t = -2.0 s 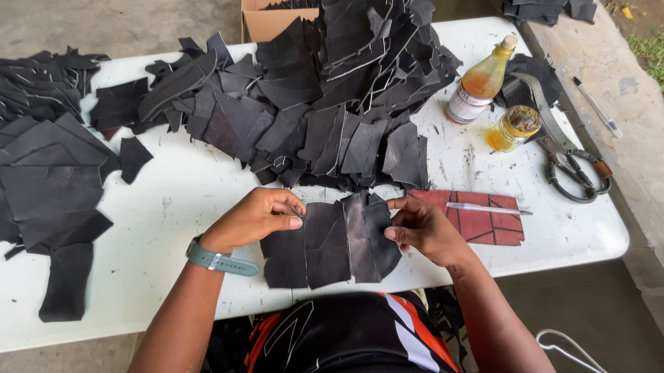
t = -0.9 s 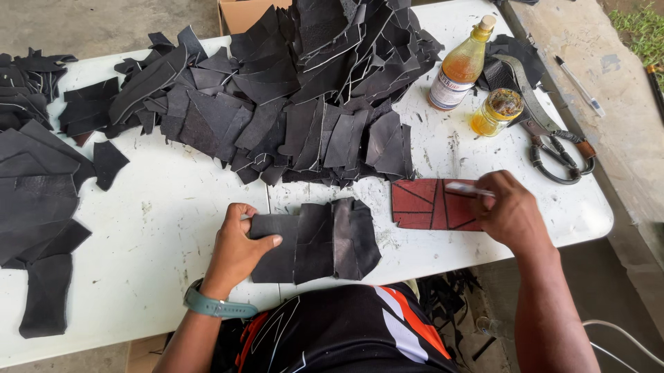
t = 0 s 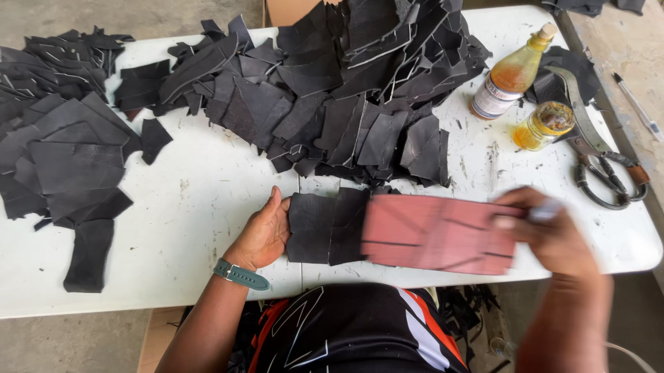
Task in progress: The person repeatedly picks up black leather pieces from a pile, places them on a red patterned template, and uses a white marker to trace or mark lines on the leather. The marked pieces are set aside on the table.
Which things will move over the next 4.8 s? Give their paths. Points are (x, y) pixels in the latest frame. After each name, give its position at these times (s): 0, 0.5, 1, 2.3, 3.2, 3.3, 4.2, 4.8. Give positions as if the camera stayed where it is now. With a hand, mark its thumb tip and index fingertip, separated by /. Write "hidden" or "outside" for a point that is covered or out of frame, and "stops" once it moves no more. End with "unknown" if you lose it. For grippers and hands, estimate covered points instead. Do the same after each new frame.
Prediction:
black leather patchwork panel: (344, 227) (345, 228) (339, 224) (359, 199) (358, 223) (358, 223) (413, 215) (353, 223)
red patterned template: (440, 234) (344, 227) (342, 222) (369, 196) (362, 221) (363, 221) (421, 237) (486, 207)
white marking pen: (543, 212) (386, 203) (401, 183) (456, 181) (448, 184) (416, 193) (481, 203) (552, 184)
left hand: (274, 187)/(310, 197) (268, 190)/(309, 198) (298, 218)/(303, 196) (308, 185)/(315, 166) (316, 216)/(319, 205) (315, 218)/(317, 207) (364, 204)/(363, 181) (310, 212)/(309, 199)
right hand: (501, 225)/(499, 208) (378, 213)/(386, 200) (384, 215)/(396, 178) (418, 201)/(415, 195) (419, 212)/(432, 176) (401, 226)/(411, 181) (459, 214)/(457, 204) (530, 189)/(531, 187)

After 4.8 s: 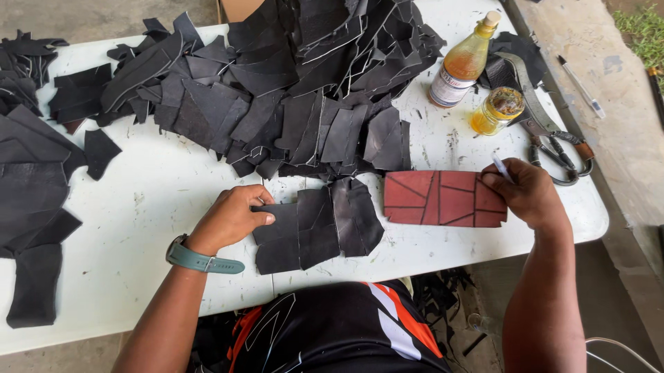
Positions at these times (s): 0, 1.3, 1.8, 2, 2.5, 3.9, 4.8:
black leather patchwork panel: (317, 226) (320, 255) (317, 252) (317, 252) (318, 254) stops
white marking pen: (502, 171) (494, 190) stops
left hand: (271, 219)/(270, 205) (329, 250)/(328, 235) (325, 239)/(332, 216) (327, 239)/(329, 211) (328, 238)/(330, 211) (330, 226)/(328, 196) (326, 243)/(326, 204)
right hand: (485, 177)/(486, 175) (346, 245)/(358, 234) (342, 243)/(342, 217) (340, 240)/(340, 213) (339, 236)/(341, 219) (342, 222)/(338, 220) (344, 244)/(345, 234)

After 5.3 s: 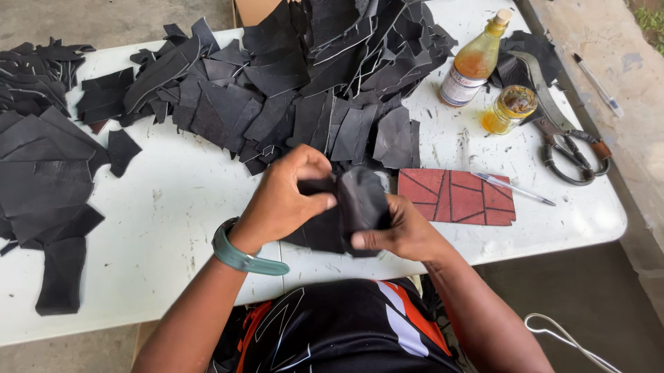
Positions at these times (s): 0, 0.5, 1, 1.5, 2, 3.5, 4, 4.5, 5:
black leather patchwork panel: (334, 214) (342, 158) (346, 160) (340, 158) (340, 155) (337, 158) (330, 174) (328, 217) (321, 217)
left hand: (326, 198)/(317, 171) (329, 186)/(336, 153) (347, 178)/(344, 153) (343, 195)/(342, 174) (352, 187)/(348, 178) (346, 192)/(343, 187) (351, 195)/(352, 195) (319, 278)/(321, 274) (332, 248)/(338, 196)
right hand: (357, 240)/(354, 209) (374, 189)/(374, 170) (377, 193)/(379, 174) (380, 206)/(376, 196) (375, 188)/(377, 170) (363, 194)/(372, 183) (354, 196)/(362, 189) (382, 218)/(395, 198) (346, 225)/(344, 225)

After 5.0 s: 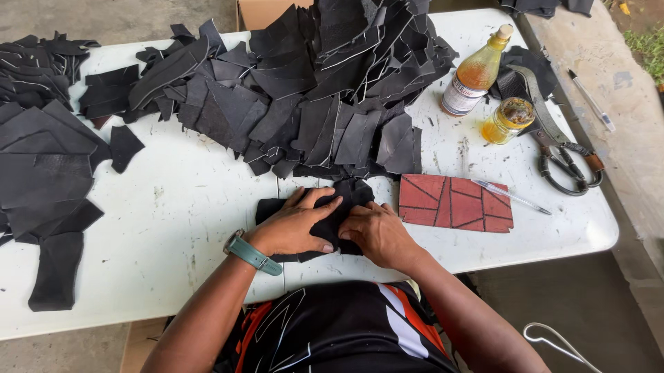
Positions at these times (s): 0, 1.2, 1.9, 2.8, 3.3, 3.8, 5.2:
left hand: (331, 253)/(339, 202) (328, 258)/(332, 201) (332, 255)/(330, 221) (330, 241)/(328, 216) (330, 240)/(328, 214) (330, 240)/(326, 212) (334, 243)/(333, 225)
right hand: (346, 230)/(343, 230) (341, 226)/(339, 228) (343, 195)/(341, 199) (338, 203)/(338, 207) (341, 203)/(340, 205) (348, 226)/(346, 226) (417, 218)/(408, 207)

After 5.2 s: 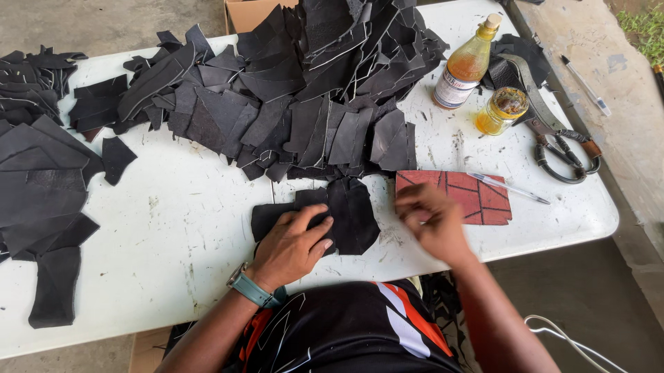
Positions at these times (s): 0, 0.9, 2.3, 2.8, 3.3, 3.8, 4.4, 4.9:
black leather patchwork panel: (317, 219) (316, 222) (314, 198) (324, 197) (338, 195) (337, 194) (335, 195) (331, 196)
red patterned template: (453, 197) (451, 202) (313, 200) (325, 197) (338, 196) stops
white marking pen: (509, 189) hidden (393, 174) (409, 167) (413, 169) (417, 167) (424, 170) (424, 174)
left hand: (326, 243)/(324, 225) (272, 224)/(278, 211) (269, 203)/(264, 174) (269, 199)/(277, 175) (247, 174)/(286, 177) (281, 191)/(285, 184) (277, 193)/(285, 177) (275, 188)/(285, 177)
right hand: (408, 212)/(398, 202) (472, 206)/(495, 175) (368, 195)/(367, 183) (380, 182)/(378, 178) (387, 180)/(382, 172) (390, 177)/(384, 171) (389, 179)/(390, 180) (387, 187)/(394, 188)

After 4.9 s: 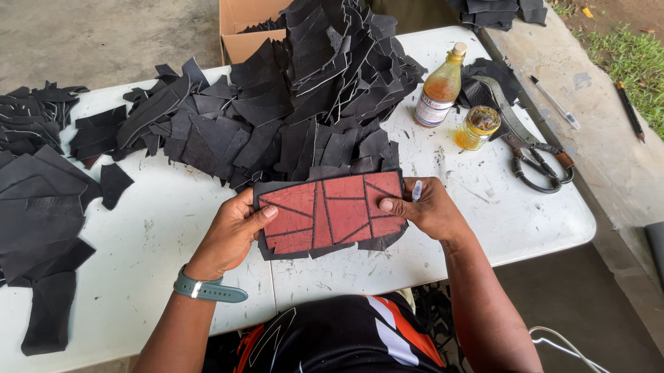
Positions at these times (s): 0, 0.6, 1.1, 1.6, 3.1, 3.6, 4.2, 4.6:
black leather patchwork panel: (329, 214) (340, 215) (343, 218) (331, 236) stops
red patterned template: (331, 212) (346, 214) (346, 217) (333, 236) stops
white marking pen: (416, 192) (418, 188) (423, 189) (443, 201) (268, 221) (269, 228) (271, 202) (266, 220)
left hand: (275, 208)/(284, 197) (243, 191)/(284, 200) (288, 221)/(286, 185) (287, 233)/(289, 213) (369, 278)/(346, 240) (370, 278)/(353, 237) (369, 289)/(349, 235) (371, 282)/(348, 244)
right hand: (381, 204)/(388, 205) (393, 202)/(385, 192) (396, 205)/(389, 196) (417, 209)/(414, 198) (266, 242)/(270, 236) (267, 245)/(272, 234) (268, 221)/(270, 212) (266, 244)/(271, 236)

